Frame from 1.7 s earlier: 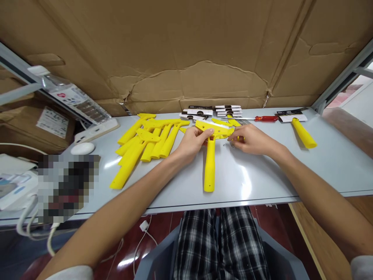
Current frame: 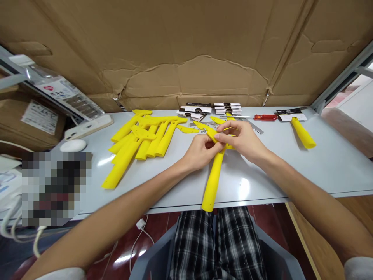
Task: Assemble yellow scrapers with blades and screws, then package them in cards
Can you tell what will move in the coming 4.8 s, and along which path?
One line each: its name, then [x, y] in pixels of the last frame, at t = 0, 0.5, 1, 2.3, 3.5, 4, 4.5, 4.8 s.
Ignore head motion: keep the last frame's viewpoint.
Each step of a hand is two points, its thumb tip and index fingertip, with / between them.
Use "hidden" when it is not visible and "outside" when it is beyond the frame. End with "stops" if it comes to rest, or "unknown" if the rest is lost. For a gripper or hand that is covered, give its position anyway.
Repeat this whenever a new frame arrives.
yellow scraper with blade: [216, 163] [216, 163] [215, 159] [214, 150] [207, 136] [200, 136] stops
left hand: [227, 143]/[217, 152] [226, 142]/[215, 152] [224, 139]/[218, 148] [224, 144]/[216, 131] [208, 141]/[213, 123] [210, 137]/[203, 131] [211, 139]/[205, 135] [212, 140]/[204, 137]
right hand: [214, 136]/[217, 134] [214, 135]/[217, 135] [223, 122]/[224, 129] [223, 131]/[227, 134] [221, 124]/[224, 134] [231, 131]/[230, 132] [231, 146]/[229, 149] [233, 131]/[231, 133]

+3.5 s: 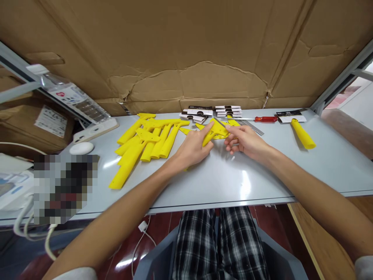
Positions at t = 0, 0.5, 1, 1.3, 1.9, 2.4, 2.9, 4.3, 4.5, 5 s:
yellow scraper with blade: [209, 138] [202, 138] [203, 138] [203, 140] [208, 145] [207, 145] [207, 144] [201, 142] stops
red-handled screwdriver: [258, 119] [258, 119] [258, 119] [258, 119] [258, 119] [258, 119] [258, 119] [274, 100] [270, 101] [270, 102]
left hand: [210, 143]/[214, 125] [212, 139]/[205, 133] [213, 140]/[206, 137] [214, 141]/[206, 139] [219, 147]/[212, 144] [219, 147]/[211, 146] [218, 146]/[211, 143] [213, 137]/[203, 134] stops
right hand: [222, 126]/[225, 136] [232, 132]/[231, 134] [232, 147]/[230, 150] [234, 132]/[232, 134] [227, 132]/[225, 131] [224, 132]/[225, 132] [230, 122]/[235, 125] [292, 86]/[293, 86] [292, 85]/[296, 89] [291, 92]/[294, 90]

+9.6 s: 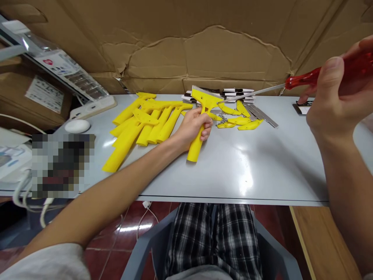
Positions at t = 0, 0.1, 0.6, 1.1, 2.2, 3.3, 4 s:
right hand: [336, 58]/[356, 39] [337, 59]/[353, 39] [344, 57]/[357, 36] [333, 64]/[346, 41] [313, 64]/[337, 52] [333, 56]/[347, 47] [321, 75]/[340, 45]

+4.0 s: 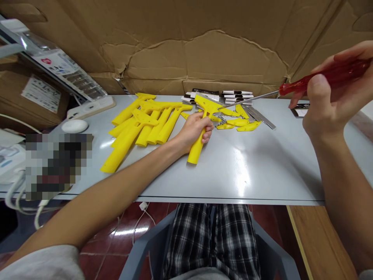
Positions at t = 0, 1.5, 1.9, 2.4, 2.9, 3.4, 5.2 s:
right hand: [316, 79]/[332, 52] [294, 83]/[326, 56] [314, 67]/[332, 62] [317, 67]/[329, 65] [303, 92]/[327, 57] [298, 93]/[327, 56] [290, 87]/[325, 59]

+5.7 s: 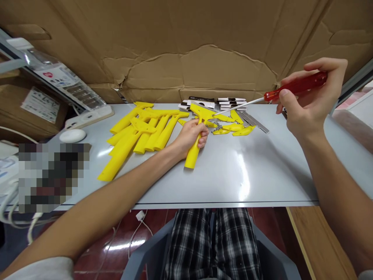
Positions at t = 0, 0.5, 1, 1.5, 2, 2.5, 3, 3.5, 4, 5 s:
red-handled screwdriver: [271, 96] [272, 97] [271, 97] [270, 97] [270, 98] [271, 99] [270, 100] [267, 100] [265, 99] [271, 105]
right hand: [277, 95]/[302, 72] [276, 96]/[302, 73] [276, 98]/[303, 71] [281, 97]/[302, 73] [279, 94]/[302, 74] [282, 98]/[303, 75] [279, 92]/[298, 79] [269, 99]/[293, 80] [273, 100]/[292, 75] [277, 96]/[285, 100]

